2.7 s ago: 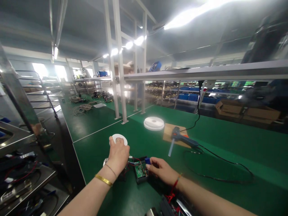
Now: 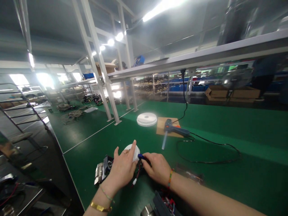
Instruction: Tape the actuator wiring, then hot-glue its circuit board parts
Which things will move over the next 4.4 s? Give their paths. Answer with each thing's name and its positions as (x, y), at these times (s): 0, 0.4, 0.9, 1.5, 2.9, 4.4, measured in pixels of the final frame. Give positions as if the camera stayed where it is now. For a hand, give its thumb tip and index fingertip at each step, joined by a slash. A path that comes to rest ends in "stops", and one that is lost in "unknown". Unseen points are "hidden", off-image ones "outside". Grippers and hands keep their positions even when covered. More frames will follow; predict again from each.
white tape roll with loose end: (131, 153) (132, 157) (122, 168) (116, 152) (123, 152) (93, 152)
small blue battery pack: (141, 157) (144, 155) (145, 151) (140, 168) (137, 182) (137, 179)
left hand: (133, 159)/(135, 141) (138, 159)/(139, 143) (143, 181)/(139, 162) (127, 157)/(129, 149) (132, 159)/(133, 152) (98, 149)/(95, 146)
right hand: (143, 160)/(142, 161) (145, 158)/(147, 164) (145, 153)/(149, 159) (139, 170)/(139, 172) (140, 183)/(138, 184) (141, 175)/(136, 176)

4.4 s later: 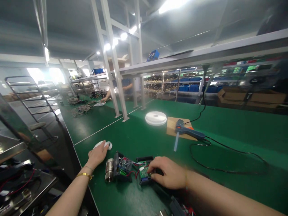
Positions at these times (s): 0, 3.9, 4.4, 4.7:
small blue battery pack: (145, 179) (160, 174) stops
blue hot glue gun with orange trigger: (187, 131) (184, 126) (200, 126) (196, 133)
right hand: (154, 177)/(148, 177) (186, 130)/(187, 128) (199, 126)/(196, 131) (200, 135)/(195, 147)

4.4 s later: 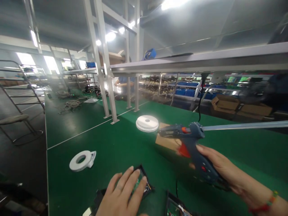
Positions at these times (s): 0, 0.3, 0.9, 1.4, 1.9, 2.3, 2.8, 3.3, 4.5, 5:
blue hot glue gun with orange trigger: (191, 144) (186, 154) (179, 162) (168, 168) (163, 167) (162, 166) (161, 166) (162, 167) hidden hidden
left hand: (145, 213)/(143, 179) (138, 208)/(138, 185) (137, 189)/(140, 184) (134, 195)/(133, 195) (134, 194)/(134, 193) (135, 196)/(135, 194) (135, 196)/(135, 195) (135, 196)/(135, 195) (136, 197)/(135, 194) (132, 195)/(137, 190)
right hand: (191, 145)/(186, 149) (190, 158)/(182, 171) (179, 170)/(169, 171) (169, 180)/(162, 179) (164, 180)/(159, 181) (161, 179)/(157, 180) (161, 178)/(160, 185) (163, 178)/(161, 187) unknown

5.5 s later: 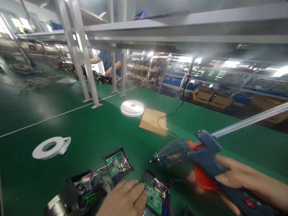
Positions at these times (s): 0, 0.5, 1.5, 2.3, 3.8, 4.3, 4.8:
blue hot glue gun with orange trigger: hidden (191, 178) (187, 178) (189, 179) hidden outside outside
left hand: (142, 201)/(147, 194) outside/(144, 198) (147, 213)/(145, 196) (148, 213)/(145, 197) outside outside outside

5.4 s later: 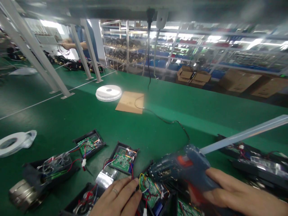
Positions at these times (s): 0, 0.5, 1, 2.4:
left hand: (132, 207)/(140, 192) (134, 207)/(141, 193) (133, 206)/(140, 193) outside/(140, 191)
right hand: (201, 191)/(196, 196) (205, 195)/(198, 197) (208, 197)/(202, 200) (209, 194)/(191, 184)

